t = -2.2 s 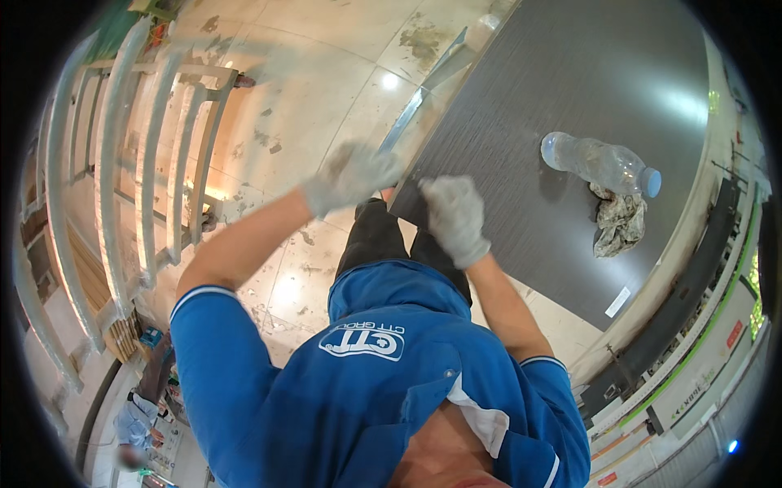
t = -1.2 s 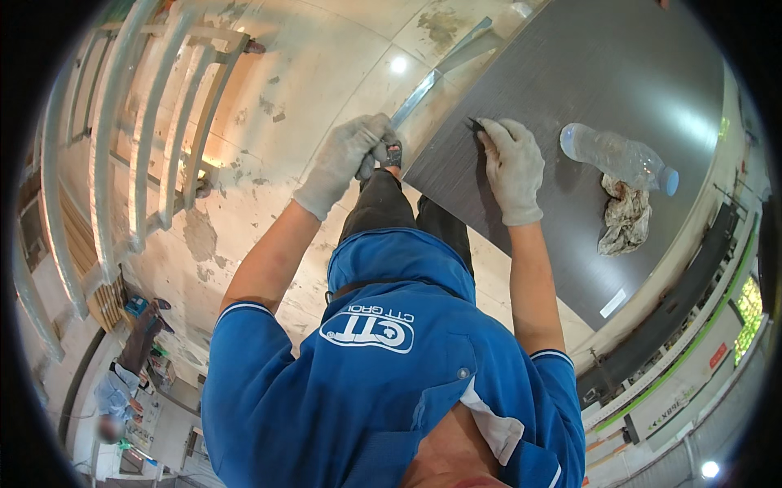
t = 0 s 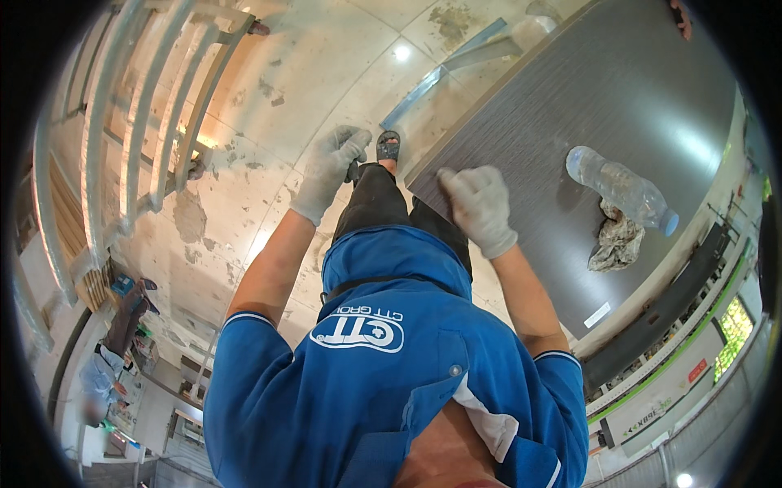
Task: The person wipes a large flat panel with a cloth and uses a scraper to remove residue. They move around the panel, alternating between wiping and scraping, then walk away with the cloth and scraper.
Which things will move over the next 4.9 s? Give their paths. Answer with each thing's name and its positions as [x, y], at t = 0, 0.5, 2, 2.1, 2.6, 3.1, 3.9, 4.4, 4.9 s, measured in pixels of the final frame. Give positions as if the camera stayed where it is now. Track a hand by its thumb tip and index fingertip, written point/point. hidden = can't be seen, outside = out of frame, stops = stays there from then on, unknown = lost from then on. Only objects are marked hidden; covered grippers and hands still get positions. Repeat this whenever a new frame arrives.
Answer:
black flat scraper blade: [442, 174] [555, 59] [440, 169] [445, 169] [457, 175] [417, 162] [516, 100] [560, 77] hidden
left hand: [364, 131]/[366, 142] [358, 137]/[361, 146] [404, 139]/[405, 129] [419, 148]/[419, 136] [443, 172]/[434, 170] [404, 138]/[410, 158] [316, 121]/[343, 130] [456, 138]/[456, 109] [371, 116]/[376, 106]
right hand: [458, 178]/[447, 165] [547, 78]/[543, 71] [444, 177]/[438, 166] [447, 179]/[443, 166] [467, 180]/[466, 175] [440, 187]/[437, 158] [506, 100]/[502, 99] [558, 94]/[560, 85] [483, 147]/[479, 144]

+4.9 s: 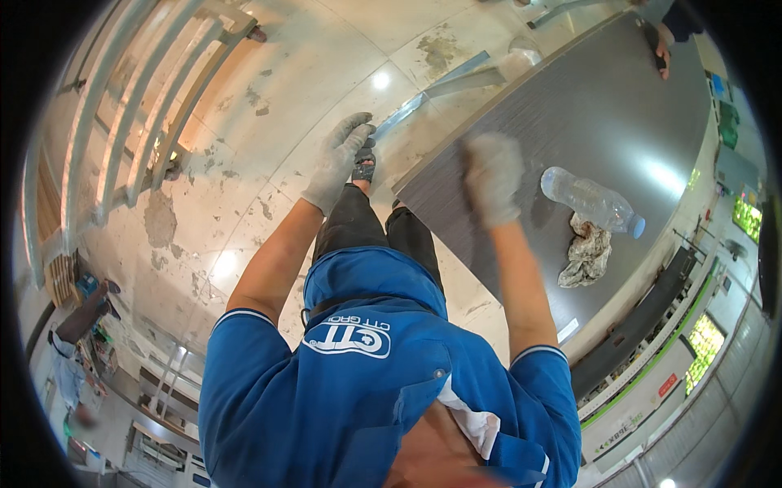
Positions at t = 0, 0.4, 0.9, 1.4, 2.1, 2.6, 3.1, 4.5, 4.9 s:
black flat scraper blade: hidden hidden hidden hidden [406, 166] [486, 282] [512, 304] [535, 334] [540, 341]
left hand: [364, 127]/[368, 119] [337, 166]/[340, 155] [353, 149]/[354, 130] [374, 201]/[365, 184] [383, 180]/[382, 166] [469, 282]/[475, 270] [495, 313]/[493, 311] [517, 335]/[516, 328] [523, 344]/[521, 336]
right hand: [466, 163]/[462, 161] [433, 213]/[423, 210] [438, 227]/[432, 223] [465, 171]/[457, 166] [427, 167]/[416, 162] [497, 277]/[485, 280] [526, 297]/[519, 299] [545, 333]/[540, 333] [549, 335]/[543, 336]

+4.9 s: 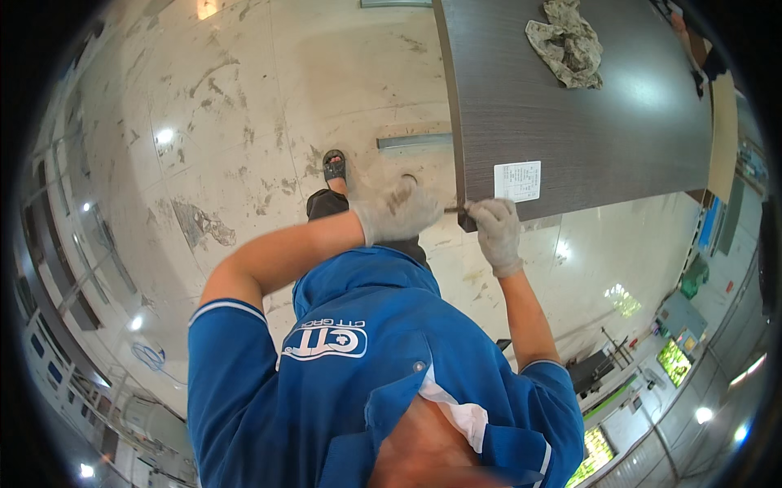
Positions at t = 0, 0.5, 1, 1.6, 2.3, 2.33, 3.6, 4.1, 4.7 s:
black flat scraper blade: [457, 210] [464, 215] [531, 186] [570, 194] [599, 202] [598, 199] [474, 201] [523, 201] [564, 202]
left hand: [420, 207]/[423, 192] [430, 214]/[432, 205] [455, 188]/[437, 180] [378, 176]/[375, 170] [484, 114]/[490, 90] [483, 114]/[489, 89] [474, 116]/[488, 92] [485, 121]/[495, 96] [489, 121]/[499, 96]
right hand: [479, 193]/[469, 187] [485, 215]/[477, 212] [527, 208]/[531, 202] [473, 222]/[466, 217] [592, 206]/[590, 200] [592, 204]/[591, 199] [492, 207]/[491, 190] [445, 235]/[449, 213] [543, 207]/[554, 200]

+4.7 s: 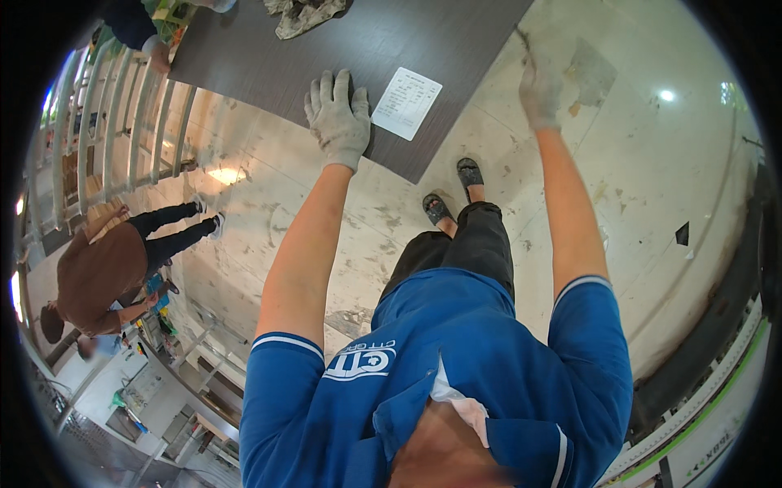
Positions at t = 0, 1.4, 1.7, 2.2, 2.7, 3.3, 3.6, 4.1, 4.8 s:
black flat scraper blade: [527, 46] [452, 107] outside outside outside outside outside outside outside
left hand: [363, 90]/[344, 71] [379, 83]/[366, 65] [381, 49]/[365, 32] [374, 60]/[357, 41] [374, 64]/[353, 47] outside outside stops
right hand: [520, 74]/[519, 57] [465, 117]/[441, 101] outside outside outside outside outside outside outside

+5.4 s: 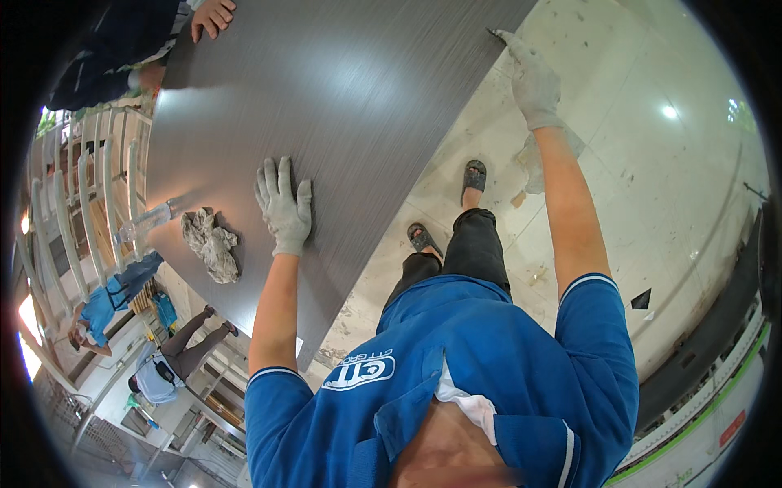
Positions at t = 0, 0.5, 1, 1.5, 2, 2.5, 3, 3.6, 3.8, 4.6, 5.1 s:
black flat scraper blade: [501, 38] [460, 108] [398, 201] [386, 213] [375, 225] [379, 256] [427, 301] [323, 365] [328, 362] [370, 338] [406, 315]
left hand: [308, 183]/[282, 160] [295, 201]/[269, 182] [295, 206]/[269, 186] [293, 210]/[267, 189] [292, 230]/[275, 205] unknown
right hand: [492, 79]/[481, 56] [462, 135]/[458, 112] [410, 216]/[399, 193] [526, 27]/[523, 5] [391, 238]/[367, 225] [369, 280]/[364, 261] [427, 311]/[425, 295] [338, 356]/[334, 345] [353, 322]/[347, 309] [347, 365]/[333, 366] [408, 323]/[409, 312]

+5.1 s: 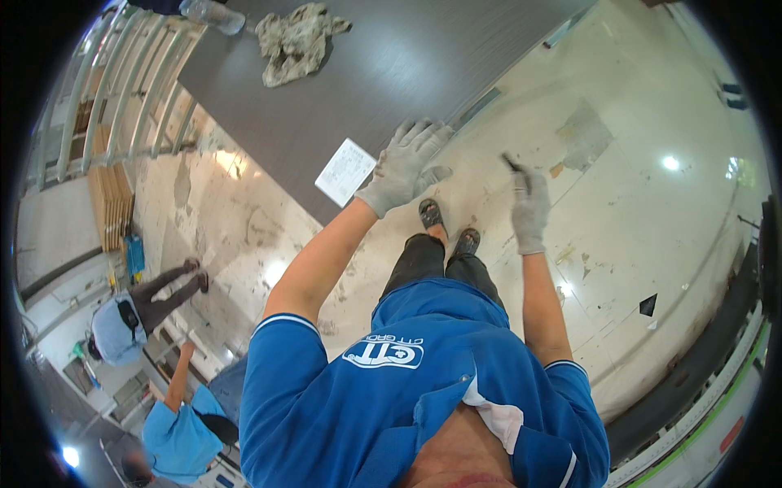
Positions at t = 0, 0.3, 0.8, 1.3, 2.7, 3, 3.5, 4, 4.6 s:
black flat scraper blade: [514, 167] [434, 142] [539, 99] [602, 103] [631, 94] [655, 92] [647, 53] [638, 24] [686, 92]
crumpled stained cloth: [297, 43] [297, 43] [297, 43] [297, 43] [295, 40] [582, 37] [376, 6] outside outside
left hand: [445, 172]/[437, 126] [385, 126]/[384, 113] [518, 73]/[516, 86] [597, 85]/[591, 93] [305, 20]/[279, 26] [581, 33]/[576, 35] [379, 3]/outside outside outside
right hand: [517, 175]/[517, 165] [437, 154]/[432, 145] [529, 140]/[527, 138] [655, 178]/[657, 168] [629, 95]/[628, 101] [652, 92]/[650, 99] [503, 78]/[496, 71] [635, 24]/[638, 31] [685, 89]/[684, 94]

